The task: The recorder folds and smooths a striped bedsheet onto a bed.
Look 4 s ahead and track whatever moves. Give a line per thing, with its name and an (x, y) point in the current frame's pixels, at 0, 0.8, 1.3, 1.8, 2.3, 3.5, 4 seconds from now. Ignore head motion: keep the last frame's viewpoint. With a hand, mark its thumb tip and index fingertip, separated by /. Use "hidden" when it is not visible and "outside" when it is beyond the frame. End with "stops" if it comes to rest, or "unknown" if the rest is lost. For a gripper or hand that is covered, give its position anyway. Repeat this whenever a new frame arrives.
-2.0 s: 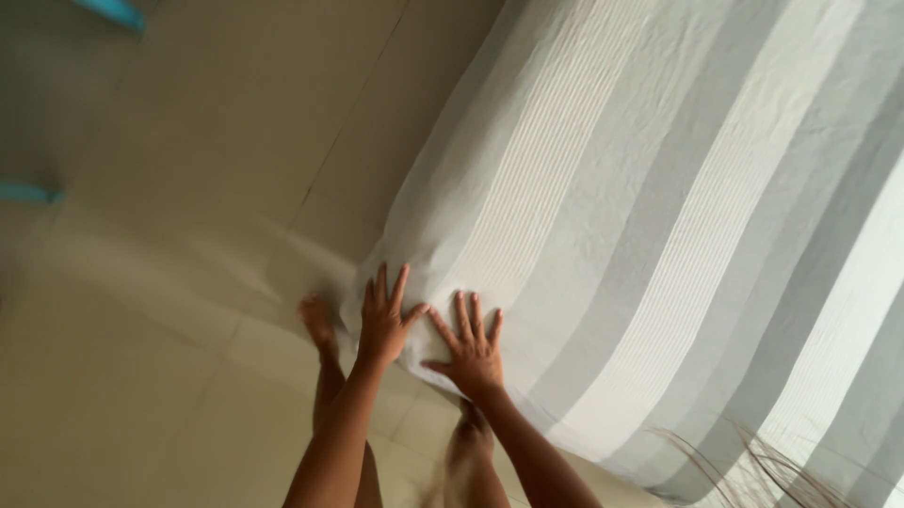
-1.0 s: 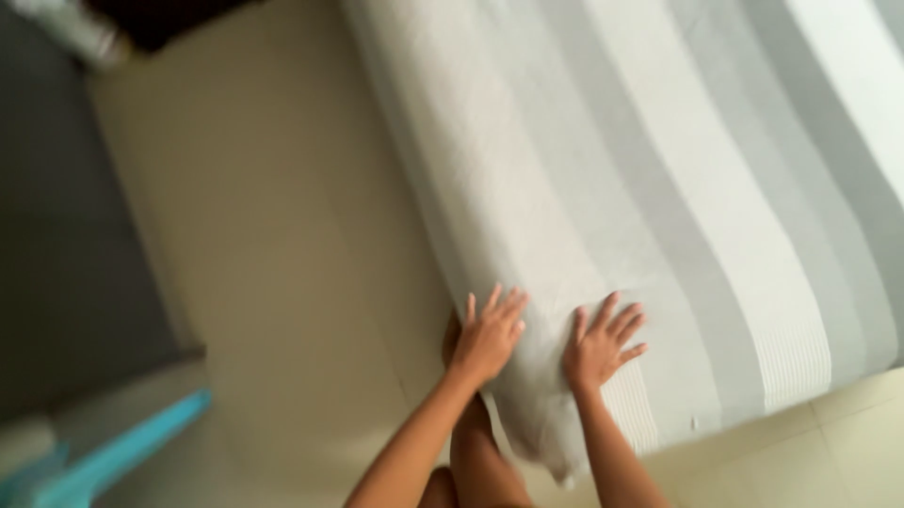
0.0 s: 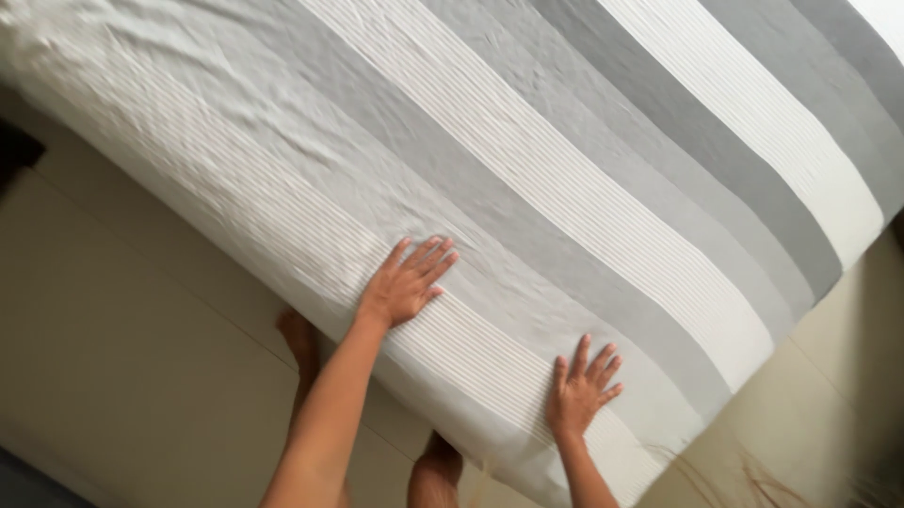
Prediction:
grey and white striped bedsheet: (537, 198) (329, 37) outside outside outside outside outside
left hand: (442, 289)/(453, 252) (159, 154)/(154, 105) (248, 102)/(266, 47) outside outside outside outside
right hand: (558, 357)/(587, 336) (229, 200)/(250, 156) (442, 148)/(482, 161) (192, 4)/outside (58, 91)/(60, 44) outside outside

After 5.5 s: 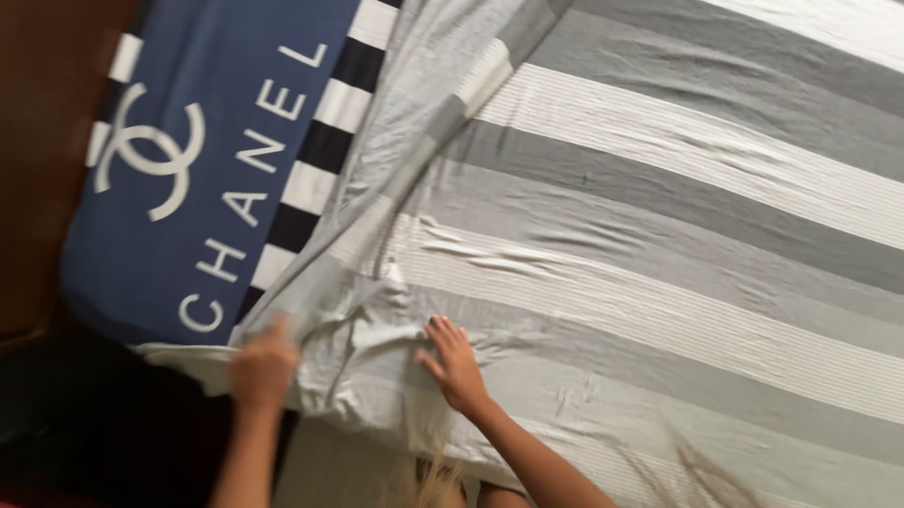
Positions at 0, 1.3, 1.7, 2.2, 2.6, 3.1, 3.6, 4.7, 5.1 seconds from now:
grey and white striped bedsheet: (607, 240) (637, 260) (600, 310) (573, 347) (575, 351) (573, 356) (578, 366) (566, 383) (575, 399)
left hand: (284, 343)/(281, 315) (342, 407)/(319, 403) (313, 401)/(308, 384) (315, 453)/(315, 429) (322, 453)/(314, 442) (290, 499)/(276, 476) outside/(275, 501) outside outside
right hand: (417, 357)/(423, 321) (524, 443)/(523, 439) (509, 487)/(502, 477) (493, 490)/(491, 484) outside/(477, 503) outside outside outside outside

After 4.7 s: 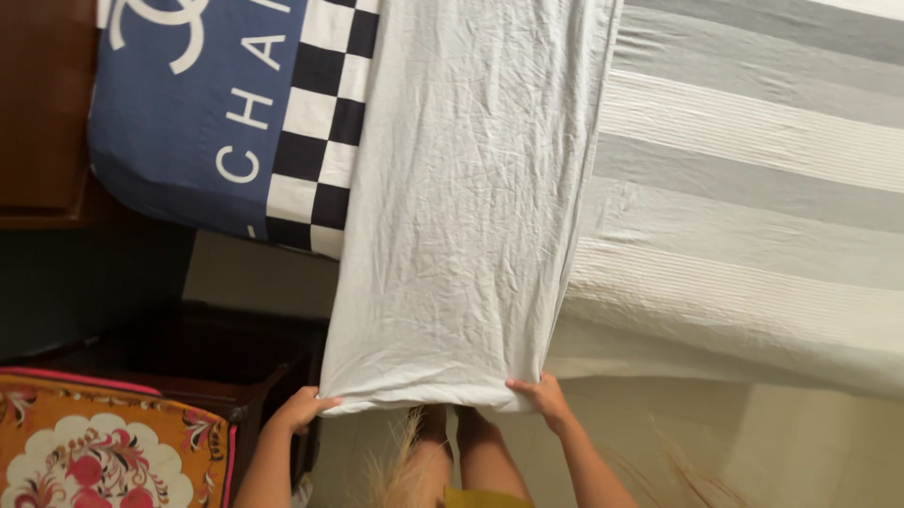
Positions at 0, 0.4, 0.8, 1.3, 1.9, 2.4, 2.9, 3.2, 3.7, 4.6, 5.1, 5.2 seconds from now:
grey and white striped bedsheet: (600, 198) (610, 209) (609, 220) (609, 216) (605, 219) (608, 227) (621, 185) (624, 153) (607, 120) (556, 73) (549, 130) (550, 147)
left hand: (340, 399)/(329, 397) (314, 408)/(316, 400) (303, 399)/(310, 386) (305, 408)/(318, 408) (359, 412)/(339, 395) (361, 432)/(351, 421) (344, 398)/(342, 394) (361, 249)/(356, 234) (370, 165)/(356, 170) (341, 184)/(340, 198) (342, 279)/(331, 282) (333, 281)/(325, 283)
right hand: (508, 382)/(514, 376) (516, 393)/(519, 392) (514, 395)/(514, 395) (520, 395)/(522, 396) (532, 386)/(527, 383) (525, 426)/(533, 416) (544, 387)/(541, 379) (555, 270)/(554, 260) (510, 181)/(513, 139) (373, 153)/(366, 105) (350, 261)/(326, 224) (359, 277)/(333, 254)

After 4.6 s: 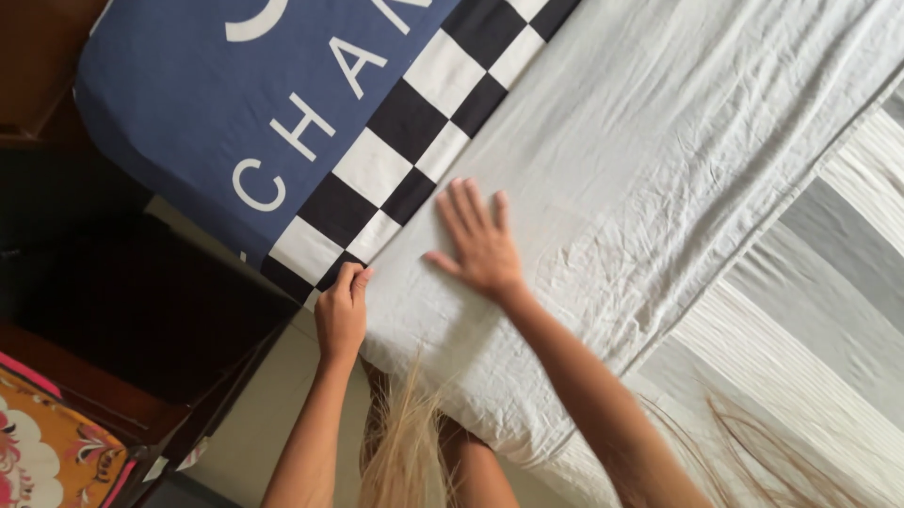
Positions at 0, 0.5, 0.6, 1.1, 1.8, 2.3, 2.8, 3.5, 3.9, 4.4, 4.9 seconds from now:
grey and white striped bedsheet: (664, 254) (621, 303) (611, 315) (636, 330) (647, 323) (669, 323) (676, 302) (693, 298) (669, 314) (640, 329) (678, 392)
left hand: (370, 271)/(362, 279) (323, 347)/(309, 342) (312, 343)/(302, 339) (375, 289)/(386, 255) (461, 293)/(461, 255) (392, 268)/(374, 224) (542, 219)/(551, 178) (509, 189)/(510, 146) (563, 346)/(583, 303) (584, 456)/(619, 430) outside
right hand: (424, 255)/(444, 192) (341, 349)/(332, 301) (343, 357)/(325, 323) (417, 332)/(414, 306) (537, 400)/(579, 395) (635, 384)/(679, 388) (580, 243)/(618, 217) (661, 304)/(702, 294) (654, 356)/(692, 352) (648, 429)/(683, 427) outside

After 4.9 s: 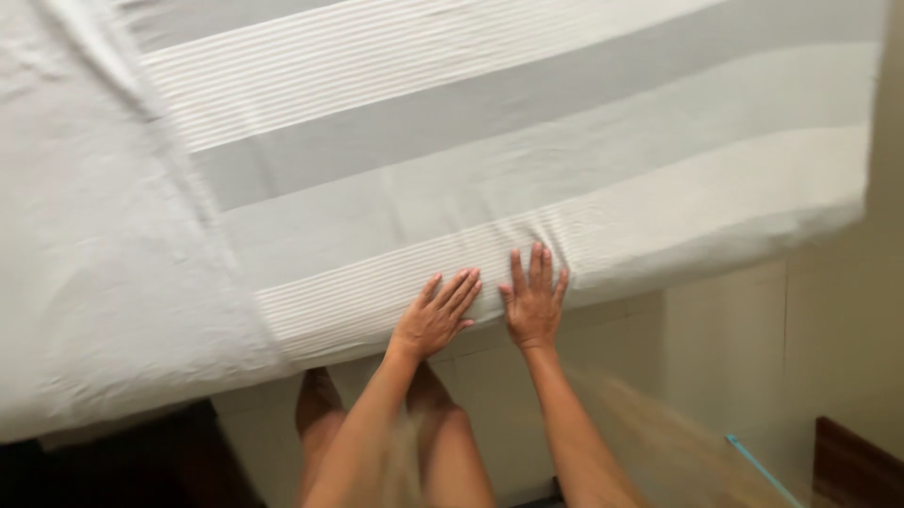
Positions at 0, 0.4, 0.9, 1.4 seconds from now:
grey and white striped bedsheet: (395, 169) (477, 157) (595, 47) (683, 17)
left hand: (473, 319)/(477, 279) (581, 295)/(594, 252) (700, 257)/(731, 233) (823, 216)/(855, 198)
right hand: (500, 283)/(515, 250) (648, 251)/(677, 222) (788, 186)/(848, 173) (864, 174)/(898, 170)

